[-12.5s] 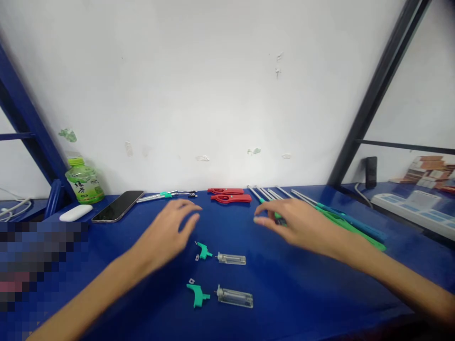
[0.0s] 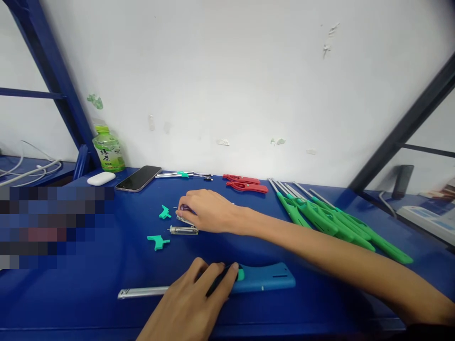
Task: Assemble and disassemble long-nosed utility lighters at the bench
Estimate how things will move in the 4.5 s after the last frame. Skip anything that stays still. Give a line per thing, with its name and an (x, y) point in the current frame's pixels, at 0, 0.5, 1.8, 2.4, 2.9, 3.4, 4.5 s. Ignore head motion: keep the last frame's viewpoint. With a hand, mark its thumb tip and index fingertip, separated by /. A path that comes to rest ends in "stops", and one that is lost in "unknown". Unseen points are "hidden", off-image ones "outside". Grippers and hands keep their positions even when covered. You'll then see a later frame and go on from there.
blue utility lighter body: (256, 278) (259, 278) (279, 285) (258, 274) (267, 291) (268, 291) (273, 294)
dark-handled screwdriver: (188, 208) (191, 207) (356, 250) (299, 289) (300, 305) (299, 300) (317, 300)
left hand: (189, 304)/(237, 268) (187, 300)/(236, 267) (214, 298)/(224, 282) (207, 276)/(223, 267) (212, 301)/(236, 295) (225, 310)/(236, 289) (228, 290)/(242, 281)
right hand: (177, 222)/(179, 211) (178, 219)/(183, 209) (278, 308)/(275, 269) (269, 285)/(262, 270) (268, 308)/(254, 282) (265, 306)/(256, 287) (285, 293)/(272, 281)

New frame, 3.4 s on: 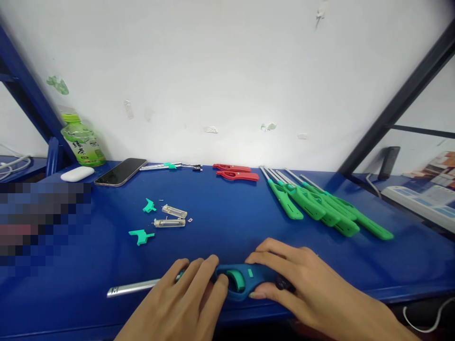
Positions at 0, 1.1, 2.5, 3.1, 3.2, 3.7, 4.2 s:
blue utility lighter body: (249, 280) (254, 283) (260, 286) (245, 286) stops
dark-handled screwdriver: (284, 283) (302, 281) (318, 293) (294, 282) (283, 280) (231, 225) hidden
metal lighter nozzle with wires: hidden (147, 277) (153, 279) (136, 284) (136, 284) (136, 284) (167, 282)
clear fuel tank: hidden (263, 271) (273, 271) (247, 260) (237, 260) (210, 222) (203, 225)
left hand: (209, 300)/(222, 278) (211, 281)/(228, 270) (224, 283)/(239, 276) (217, 276)/(232, 257) (202, 269)/(222, 259) (170, 234)/(176, 239) (192, 286)/(195, 262)
right hand: (251, 292)/(243, 274) (272, 277)/(260, 267) (304, 275)/(275, 263) (268, 262)/(254, 253) (255, 263)/(243, 253) (212, 226)/(211, 222) (242, 269)/(235, 246)

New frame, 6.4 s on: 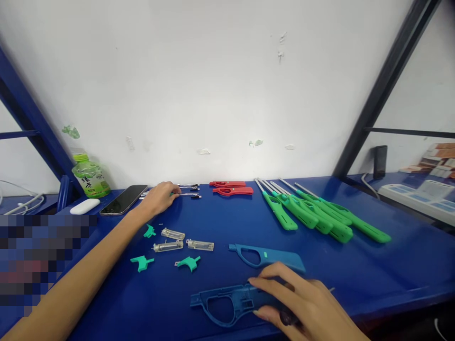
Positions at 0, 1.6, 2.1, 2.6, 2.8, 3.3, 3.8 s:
blue utility lighter body: (235, 301) (233, 204) stops
blue lighter cover with green switch: (268, 257) (263, 256) (256, 247) (253, 249) (245, 222) (235, 205) (235, 205)
dark-handled screwdriver: (288, 316) (340, 242) (319, 223) (311, 214) (303, 190) hidden hidden
left hand: (182, 198)/(181, 191) (173, 199)/(171, 191) stops
right hand: (261, 307)/(248, 284) (282, 257)/(273, 253) (272, 248)/(271, 248) (270, 253)/(268, 243) (261, 230)/(258, 218) (245, 207)/(241, 198) (244, 207)/(241, 199)

